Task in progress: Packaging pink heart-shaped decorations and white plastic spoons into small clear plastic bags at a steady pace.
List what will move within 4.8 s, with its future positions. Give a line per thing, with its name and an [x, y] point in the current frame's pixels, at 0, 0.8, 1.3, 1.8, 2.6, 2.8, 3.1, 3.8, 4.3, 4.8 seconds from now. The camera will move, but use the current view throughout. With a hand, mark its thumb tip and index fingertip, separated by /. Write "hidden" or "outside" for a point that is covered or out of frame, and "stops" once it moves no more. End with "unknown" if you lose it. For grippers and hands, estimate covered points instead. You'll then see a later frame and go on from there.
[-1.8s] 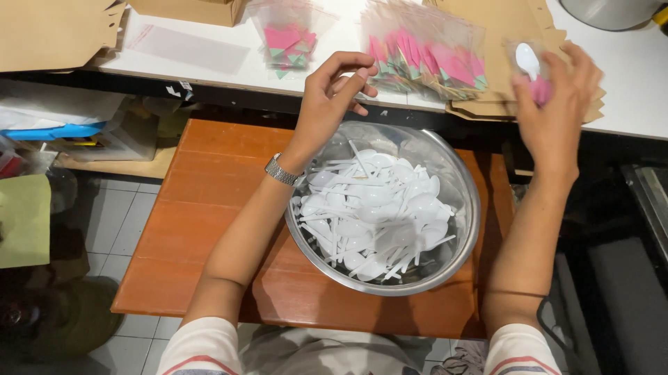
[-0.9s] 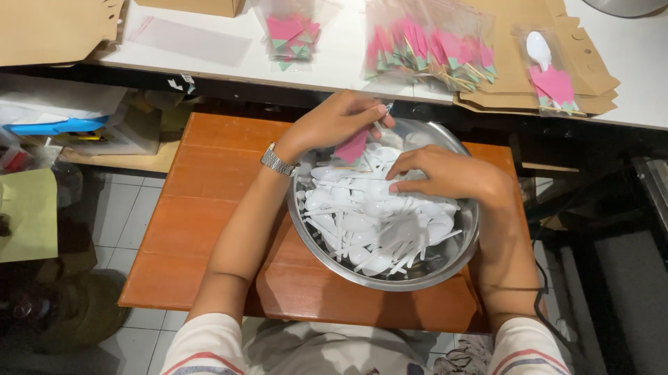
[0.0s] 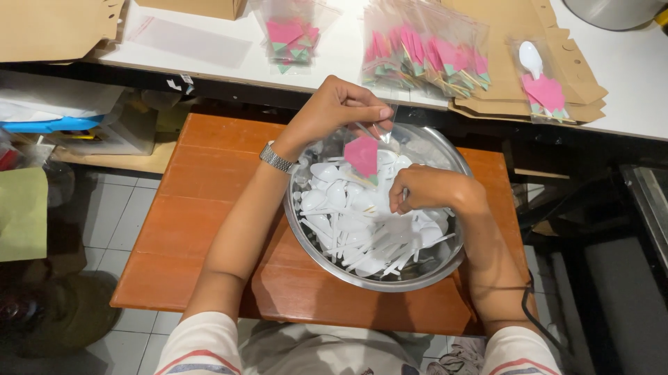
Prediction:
clear bag with pink heart: [362, 153] [357, 153] [365, 160] [369, 168] [380, 128] [386, 130] [393, 121] [377, 111] [397, 117] [364, 122]
white plastic spoon: hidden [515, 89] [424, 117] [401, 146] [379, 118] [377, 101] [389, 90] [392, 94] [407, 87] [369, 101]
left hand: [389, 116]/[392, 114] [401, 139]/[381, 132] [407, 146]/[389, 141] [407, 152]/[403, 147] [377, 89]/[384, 78] [376, 83]/[389, 64] [395, 101]/[390, 85] [387, 85]/[402, 81] [390, 97]/[397, 85] [363, 59]/[360, 73]
right hand: [401, 216]/[396, 213] [597, 77]/[602, 72] [474, 91]/[468, 90] [434, 104]/[426, 107] [390, 149]/[367, 129] [388, 149]/[389, 129] [396, 130]/[397, 121] [405, 113]/[390, 93] [408, 111]/[428, 67] [380, 152]/[381, 148]

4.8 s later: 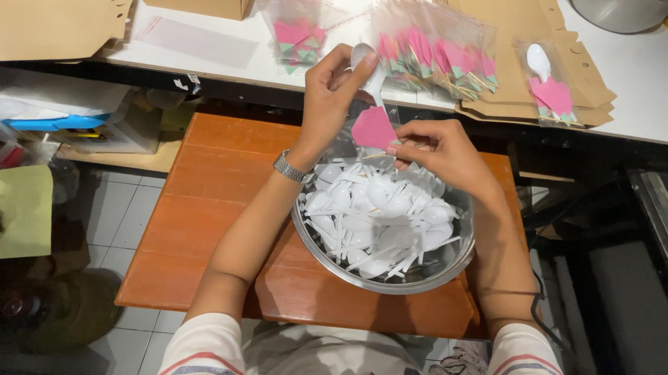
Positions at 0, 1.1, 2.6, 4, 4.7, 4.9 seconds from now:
clear bag with pink heart: [373, 123] [545, 82] stops
white plastic spoon: [378, 102] [542, 66] stops
clear bag with pink heart: hidden hidden [348, 145] [361, 159] [367, 156] [372, 158]
white plastic spoon: hidden hidden hidden [459, 118] [421, 122] [424, 134]
left hand: [373, 59]/[369, 74] [370, 62]/[378, 61] [380, 113]/[383, 114] [410, 149]/[401, 152] [410, 138]/[406, 146] [413, 146]/[414, 147]
right hand: [388, 153]/[388, 149] [476, 95]/[476, 59] [402, 221]/[395, 217] [490, 122]/[492, 79] [460, 102]/[459, 88] [464, 124]/[450, 108]

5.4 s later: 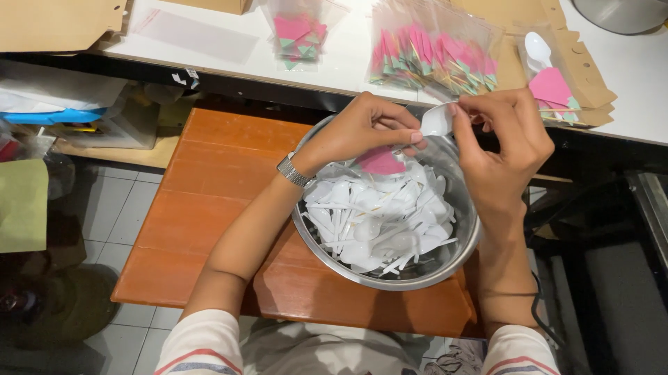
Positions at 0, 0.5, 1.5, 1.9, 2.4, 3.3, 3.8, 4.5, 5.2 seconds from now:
clear bag with pink heart: [385, 157] [377, 154] [392, 124] [387, 122] [397, 100] [402, 95] [537, 81] [539, 80] [543, 79]
white plastic spoon: [417, 136] [389, 131] [401, 94] [396, 96] [397, 75] [379, 73] [522, 67] [527, 67] [535, 67]
left hand: [421, 140]/[422, 142] [413, 119]/[420, 107] [399, 85]/[409, 89] [397, 78]/[407, 75] [386, 73]/[366, 36] [361, 47]/[360, 12] [373, 62]/[377, 31] [375, 63]/[384, 42] [402, 88]/[423, 76]
right hand: [458, 98]/[462, 100] [459, 95]/[453, 77] [406, 130]/[417, 111] [401, 137]/[406, 133] [413, 119]/[419, 120] [429, 118]/[427, 106] [561, 84]/[590, 65] [496, 72]/[512, 39] [431, 136]/[421, 133]

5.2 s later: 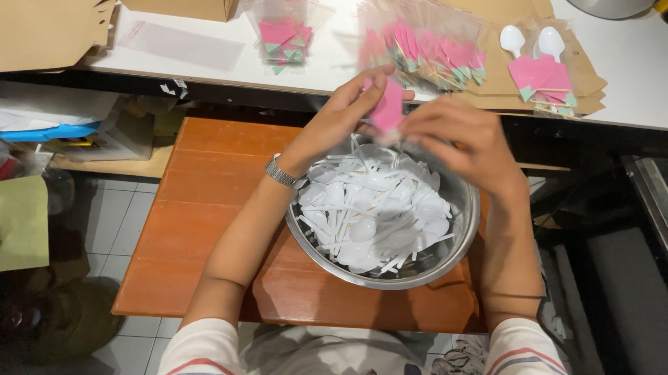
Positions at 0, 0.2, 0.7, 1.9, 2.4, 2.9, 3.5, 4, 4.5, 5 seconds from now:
clear bag with pink heart: [387, 106] [369, 136] [363, 146] [371, 144] [367, 159] [372, 157] [370, 155] [341, 105] [350, 108] [389, 86]
white plastic spoon: hidden hidden hidden [463, 104] [447, 110] [418, 129] [378, 134] [331, 81] [341, 90] [373, 68]
left hand: [384, 86]/[406, 73] [383, 100]/[404, 104] [386, 97]/[406, 110] [403, 140]/[377, 141] [405, 153]/[386, 154] [408, 150]/[407, 149] [407, 131]/[409, 128] [332, 44]/[335, 45] [326, 41]/[318, 63] [348, 54]/[361, 49]
right hand: [416, 132]/[406, 130] [401, 179]/[395, 184] [427, 215]/[423, 201] [497, 99]/[522, 77] [500, 82]/[507, 86] [476, 99]/[454, 97] [434, 106]/[423, 86] [367, 162]/[367, 162] [371, 151]/[374, 158] [420, 113]/[413, 119]

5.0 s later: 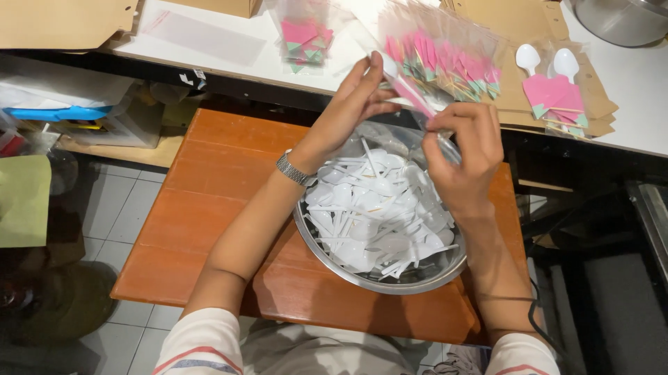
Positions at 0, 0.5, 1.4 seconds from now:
clear bag with pink heart: [408, 94] [392, 103] [555, 89]
white plastic spoon: [395, 76] [400, 82] [553, 69]
left hand: [375, 60]/[382, 56] [386, 76]/[402, 60] [404, 106]/[413, 85]
right hand: [439, 123]/[432, 128] [394, 142]/[395, 125] [503, 88]/[508, 62]

